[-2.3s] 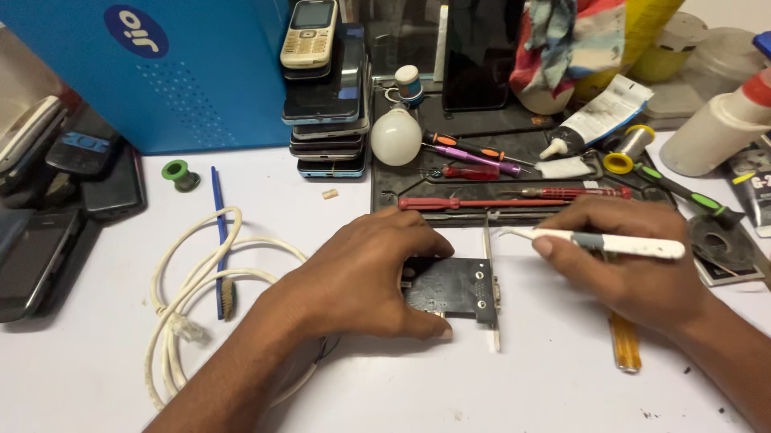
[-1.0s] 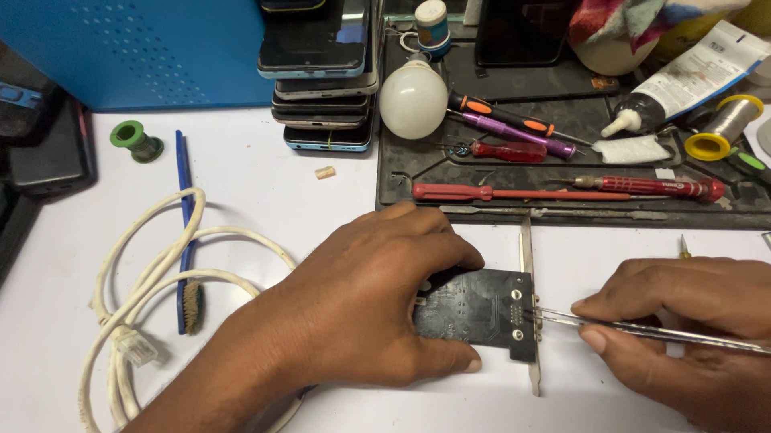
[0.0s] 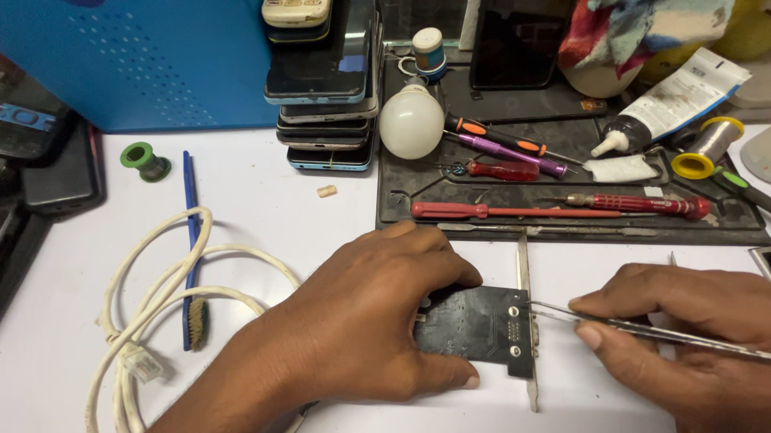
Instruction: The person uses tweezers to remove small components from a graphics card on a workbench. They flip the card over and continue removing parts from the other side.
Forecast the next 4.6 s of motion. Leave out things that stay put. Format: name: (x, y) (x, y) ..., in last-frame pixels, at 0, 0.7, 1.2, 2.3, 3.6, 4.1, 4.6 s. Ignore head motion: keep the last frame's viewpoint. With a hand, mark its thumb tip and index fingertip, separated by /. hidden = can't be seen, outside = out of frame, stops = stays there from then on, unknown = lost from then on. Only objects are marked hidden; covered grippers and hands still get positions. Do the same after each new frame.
black graphics card: (467, 325) (467, 323) (469, 322) (476, 309) (474, 335) stops
curved metal tweezers: (657, 333) (651, 339) (676, 299) (625, 337) (669, 311) (658, 309) (685, 315)
left hand: (461, 382)/(470, 289) (460, 382)/(468, 289) (447, 375)/(456, 280) (472, 372)/(467, 286) (412, 332)/(447, 271) (428, 337)/(444, 295) (420, 339)/(444, 299)
right hand: (579, 338)/(579, 313) (574, 340)/(572, 315) (610, 293)/(610, 266) (571, 340)/(568, 298) (595, 323)/(594, 287) (608, 322)/(606, 299) (627, 310)/(636, 318)

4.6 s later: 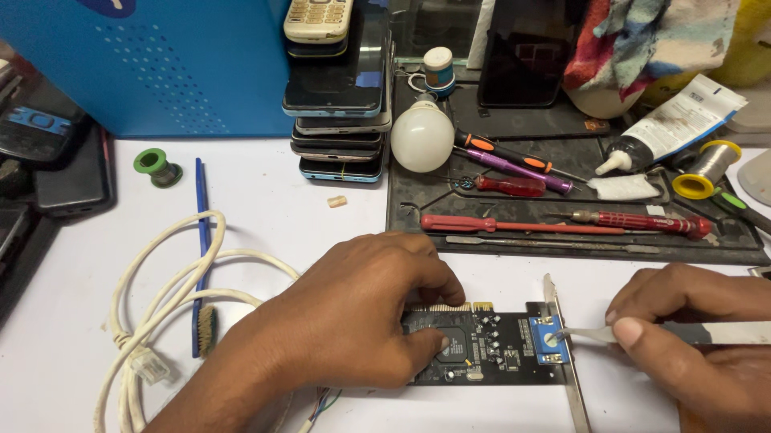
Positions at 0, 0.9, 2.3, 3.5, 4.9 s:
curved metal tweezers: (687, 333) (683, 343) (698, 376) (684, 374) (663, 324)
left hand: (426, 350)/(450, 311) (446, 358)/(457, 309) (463, 387)/(476, 320) (465, 391)/(474, 324) (385, 292)/(433, 250)
right hand: (629, 327)/(638, 335) (624, 341)/(632, 337) (621, 356)/(624, 353) (614, 362)/(612, 355) (605, 322)/(599, 289)

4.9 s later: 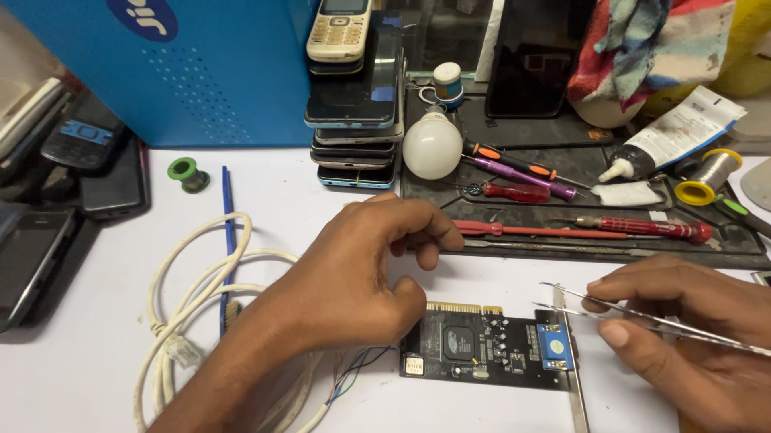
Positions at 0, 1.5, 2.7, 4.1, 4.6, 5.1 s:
black graphics card: (484, 348) (484, 346) (503, 351) stops
curved metal tweezers: (669, 327) (625, 338) (514, 419) (493, 427) (493, 427) (519, 423)
left hand: (399, 291)/(443, 252) (406, 316)/(404, 310) (457, 364)/(465, 315) (457, 367)/(464, 322) stops
right hand: (612, 325)/(606, 293) (569, 338)/(561, 306) outside/(549, 427) outside outside outside/(546, 431)

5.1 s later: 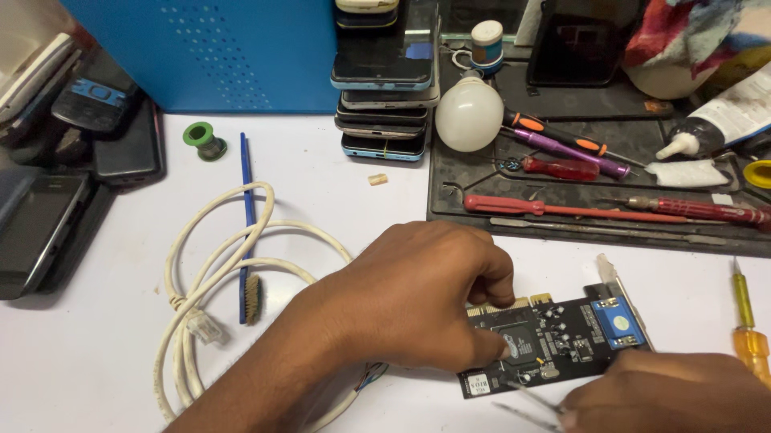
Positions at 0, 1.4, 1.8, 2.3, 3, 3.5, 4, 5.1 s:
black graphics card: (545, 344) (515, 316) (509, 315) (508, 317) (507, 322) stops
curved metal tweezers: (542, 411) (635, 403) (652, 392) (529, 415) (532, 432) (536, 431) outside (553, 432)
left hand: (494, 353)/(494, 305) (473, 355)/(504, 291) (458, 358)/(504, 287) (458, 355)/(503, 289) (464, 359)/(496, 290) (455, 360)/(496, 293) stops
right hand: outside/(571, 421) (631, 371)/(608, 367) (629, 389)/(650, 374) outside/(559, 408) outside/(531, 418) outside/(543, 404) outside/(537, 412) outside/(538, 406)

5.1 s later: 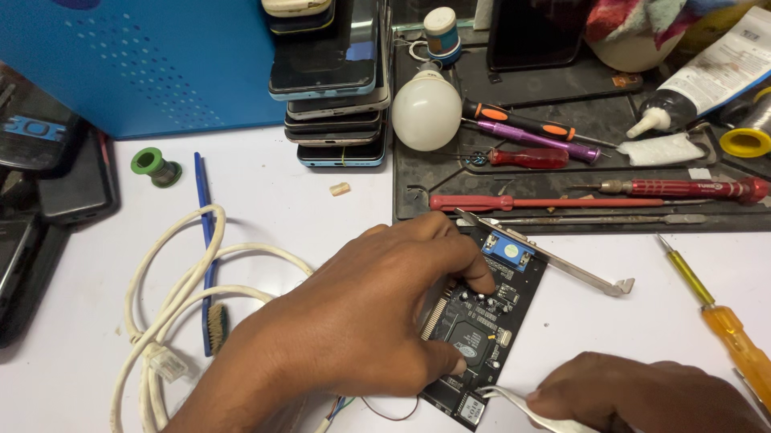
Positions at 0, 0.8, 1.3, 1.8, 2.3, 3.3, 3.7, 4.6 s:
curved metal tweezers: (551, 421) (539, 423) (524, 421) (520, 423) (528, 425) (528, 423) (531, 423) (540, 386)
right hand: outside/(535, 395) outside/(541, 407) outside/(537, 411) outside/(536, 418) outside/(541, 420) outside/(547, 417) outside/(554, 413) (583, 407)/(581, 390)

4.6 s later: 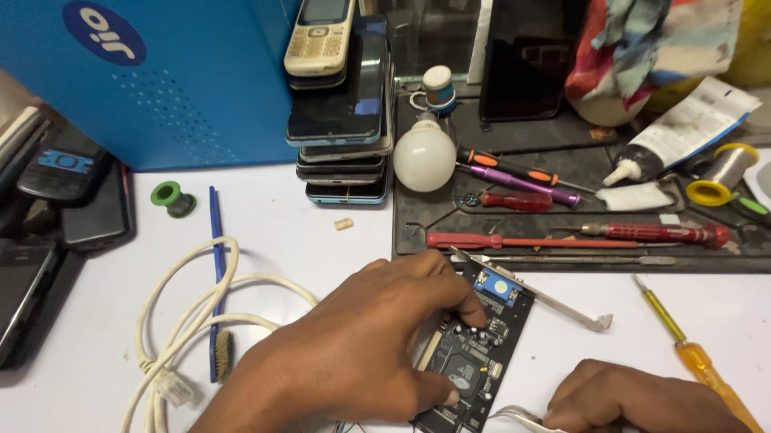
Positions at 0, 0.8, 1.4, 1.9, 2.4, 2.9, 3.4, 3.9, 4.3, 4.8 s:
black graphics card: (477, 354) (473, 353) (473, 353) (474, 365) (475, 279) (474, 272) (474, 269) (470, 275) stops
curved metal tweezers: (532, 421) (596, 429) outside (711, 381) (741, 315) outside (606, 340) (572, 345) (564, 359) (556, 366)
left hand: (436, 398)/(468, 327) (433, 397)/(464, 326) (432, 397)/(464, 327) (423, 404)/(456, 342) (456, 327)/(470, 261) (463, 314)/(469, 218) (458, 308)/(436, 244) (446, 316)/(420, 255) (439, 316)/(419, 261) (438, 319)/(415, 270)
right hand: outside/(572, 425) outside/(546, 402) outside/(549, 424) (639, 364)/(649, 344) (681, 284)/(678, 275) (703, 232)/(710, 227) (561, 351)/(549, 322) (531, 359)/(523, 331) (518, 369)/(527, 350) (507, 372)/(512, 361)

